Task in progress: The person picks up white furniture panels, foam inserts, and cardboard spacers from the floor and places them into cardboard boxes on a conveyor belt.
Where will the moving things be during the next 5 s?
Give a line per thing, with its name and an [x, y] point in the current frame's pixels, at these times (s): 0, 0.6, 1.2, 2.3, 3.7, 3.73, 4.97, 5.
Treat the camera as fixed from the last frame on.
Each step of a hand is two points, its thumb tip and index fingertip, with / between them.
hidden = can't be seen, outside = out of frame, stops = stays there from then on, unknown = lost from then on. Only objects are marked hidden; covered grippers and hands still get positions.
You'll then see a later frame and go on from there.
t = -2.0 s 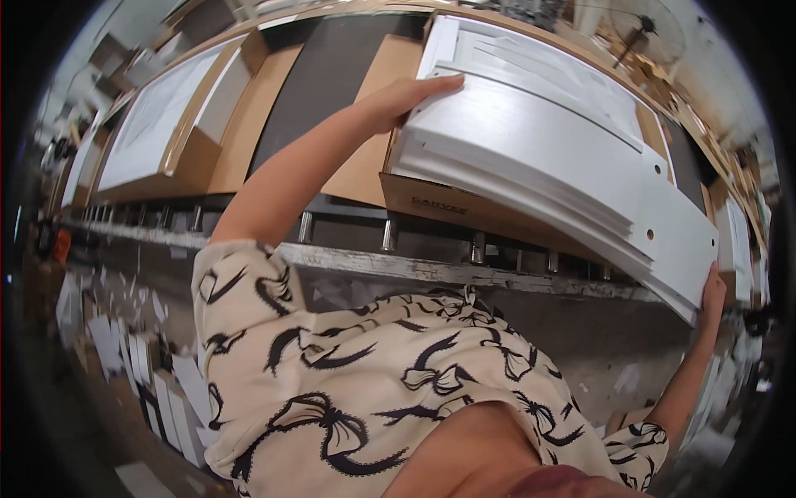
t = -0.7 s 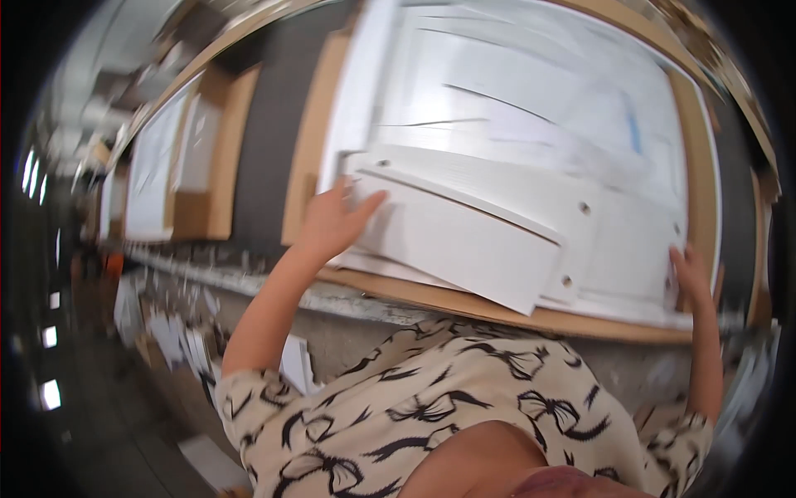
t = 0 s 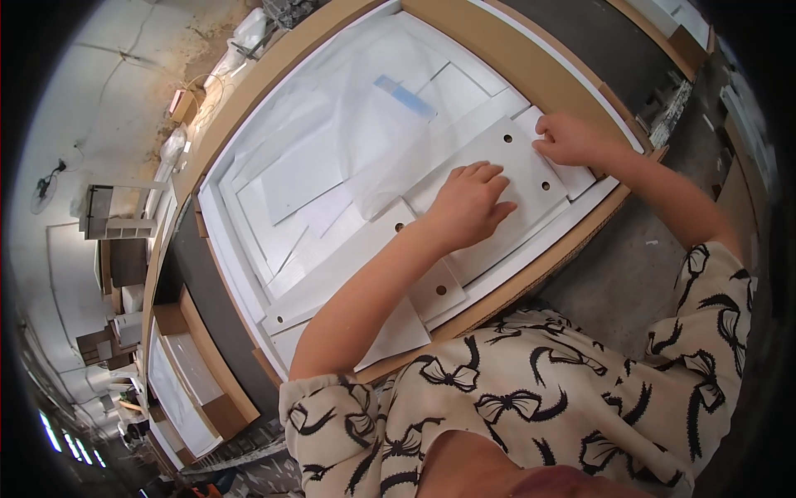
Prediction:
wide white panel with holes: [361, 268] [361, 268] [356, 276] [332, 297] [301, 310] [301, 310] [315, 311] [313, 313]
wide white panel with holes: [504, 193] [501, 206] [489, 205] [464, 240] [355, 378] stops
narrow grooved white panel: [389, 332] [389, 332] [389, 332] [389, 332] [307, 365] [311, 364] [466, 215] [463, 217]
narrow grooved white panel: hidden hidden hidden [419, 276] hidden hidden [477, 229] [475, 230]
left hand: [505, 203]/[501, 179] [503, 170]/[476, 145] [291, 275]/[293, 287] [281, 280]/[284, 291] [279, 354]/[270, 353] [280, 353]/[272, 352] [399, 306]/[391, 289] [396, 308]/[386, 290]
right hand: [545, 145]/[550, 149] [556, 163]/[542, 142] [525, 139]/[514, 122] [486, 187]/[460, 169] [374, 340]/[319, 314] [379, 338]/[324, 312] [576, 211]/[508, 166] [569, 206]/[499, 164]

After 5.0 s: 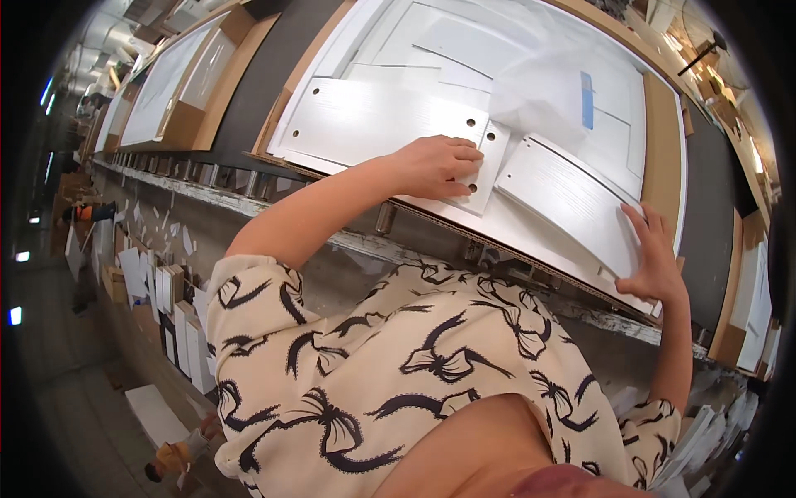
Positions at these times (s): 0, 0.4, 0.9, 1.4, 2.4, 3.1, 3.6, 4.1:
narrow grooved white panel: [571, 204] [558, 201] [558, 186] [562, 155] [555, 158] hidden hidden hidden
narrow grooved white panel: [562, 220] [554, 215] [544, 221] [544, 221] [544, 221] hidden hidden hidden
left hand: [467, 190]/[477, 172] [465, 184]/[473, 167] [487, 174]/[495, 153] [493, 150]/[505, 123] [360, 270]/[352, 263] [287, 331]/[287, 328] [297, 365]/[304, 369] [304, 423]/[307, 420]
right hand: [630, 280]/[632, 210] [621, 277]/[612, 210] [623, 255]/[607, 192] [619, 228]/[607, 164] [594, 219]/[598, 196] [300, 303]/[290, 294] [274, 228]/[274, 224] [212, 268]/[214, 266]

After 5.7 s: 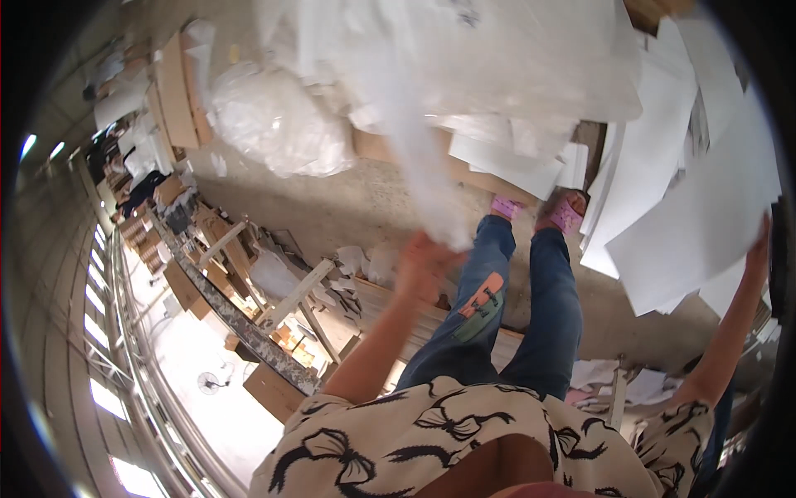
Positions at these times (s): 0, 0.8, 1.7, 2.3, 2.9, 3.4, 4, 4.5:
long white foam sheet: [703, 212] [545, 136] [383, 95] [198, 272] [312, 420] [383, 465] [345, 446] [304, 407]
small white foam strip: [417, 156] hidden [260, 174] [213, 326] [316, 465] outside [327, 482] [355, 451]
long white foam strip: hidden hidden hidden hidden [266, 410] [326, 430] [298, 424] [298, 424]
left hand: [443, 245]/[441, 233] [357, 138]/[367, 135] [266, 199]/[275, 187] [232, 340]/[231, 332] [311, 456]/[312, 454] outside/[367, 495] [322, 472]/[325, 471] [353, 454]/[363, 454]
right hand: [764, 221]/[764, 214] [482, 147]/[500, 125] [308, 153]/[335, 132] [192, 311]/[199, 296] [260, 410]/[261, 410] [313, 418]/[319, 422] [304, 439]/[310, 440] [286, 424]/[288, 420]

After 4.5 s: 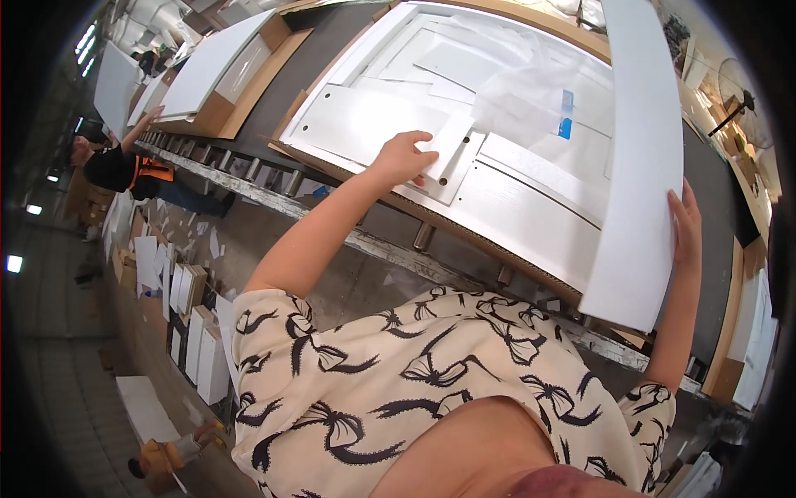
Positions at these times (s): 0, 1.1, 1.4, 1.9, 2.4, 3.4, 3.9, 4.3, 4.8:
long white foam sheet: [644, 168] [450, 171] [447, 170] [446, 158] [441, 159] hidden hidden hidden hidden
left hand: [437, 155]/[428, 140] [382, 156]/[374, 131] [369, 164]/[354, 122] [362, 159]/[350, 119] [303, 228]/[299, 222] [385, 412]/[380, 405] [384, 457]/[390, 457] [394, 444]/[402, 445] [320, 474]/[324, 474]
right hand: [671, 189]/[675, 174] [519, 158]/[509, 136] [524, 173]/[526, 145] [515, 188]/[517, 156] [514, 208]/[519, 171] [487, 318]/[488, 310] [354, 271]/[350, 264] [268, 359]/[267, 355] [246, 402]/[244, 397]

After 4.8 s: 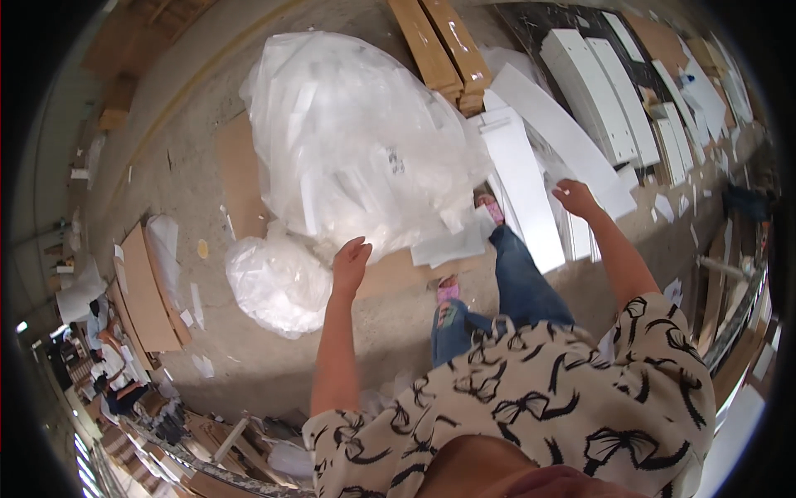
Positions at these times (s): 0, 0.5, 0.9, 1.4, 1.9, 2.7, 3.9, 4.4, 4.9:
long brown cardboard spacer: [423, 44] [423, 44] [447, 78] [467, 94] [453, 346] outside outside outside outside
long brown cardboard spacer: [456, 40] [456, 40] [477, 63] [498, 69] [557, 221] [316, 445] [179, 475] [185, 493] [200, 493]
left hand: [369, 247]/[364, 238] [437, 88]/[413, 79] [447, 53]/[411, 41] [489, 146]/[450, 129] [491, 385]/[454, 365] outside outside outside outside
right hand: [552, 192]/[558, 187] [461, 70]/[475, 54] [462, 78]/[472, 56] [525, 139]/[525, 106] [600, 209]/[587, 209] [335, 389]/[342, 384] [156, 451]/[163, 451] [173, 478]/[176, 477] [184, 475]/[187, 483]

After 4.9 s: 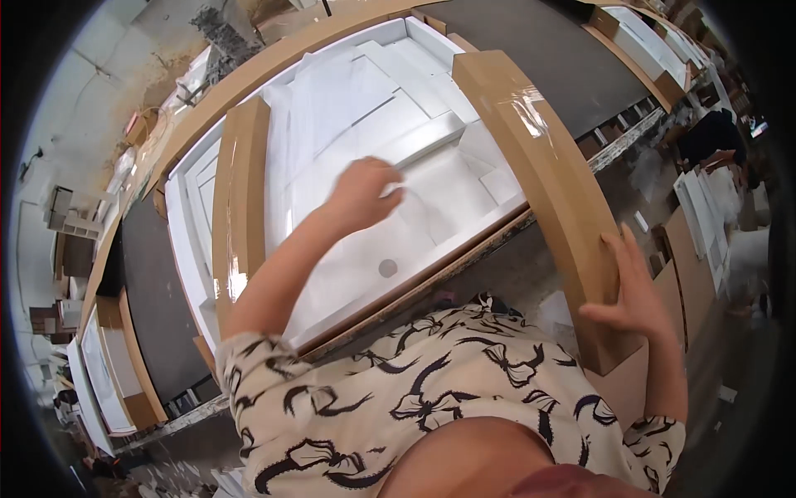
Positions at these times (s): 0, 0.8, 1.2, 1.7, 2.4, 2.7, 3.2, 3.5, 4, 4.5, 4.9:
long brown cardboard spacer: [240, 205] [240, 205] [240, 205] [240, 205] [236, 194] [218, 181] outside [593, 17] [599, 44] [663, 31] [666, 21]
long brown cardboard spacer: [553, 193] [502, 72] [465, 95] [456, 99] [453, 106] [475, 107] [475, 107] [475, 107] hidden hidden hidden
left hand: [397, 192]/[399, 180] [476, 176]/[484, 171] [473, 183]/[482, 169] [464, 179]/[477, 165] [245, 232]/[208, 207] [209, 218]/[174, 188] outside [528, 55]/[554, 36] [626, 90]/[641, 93] [630, 28]/[634, 23] [595, 27]/[580, 15]
right hand: [593, 309]/[609, 233] [497, 64]/[493, 45] [448, 96]/[450, 69] [453, 117]/[445, 96] [459, 120]/[452, 104] [495, 92]/[487, 83] [527, 77]/[522, 65] [562, 86]/[579, 34] [644, 114]/[648, 77] [680, 56]/[682, 45] [663, 22]/[660, 14]

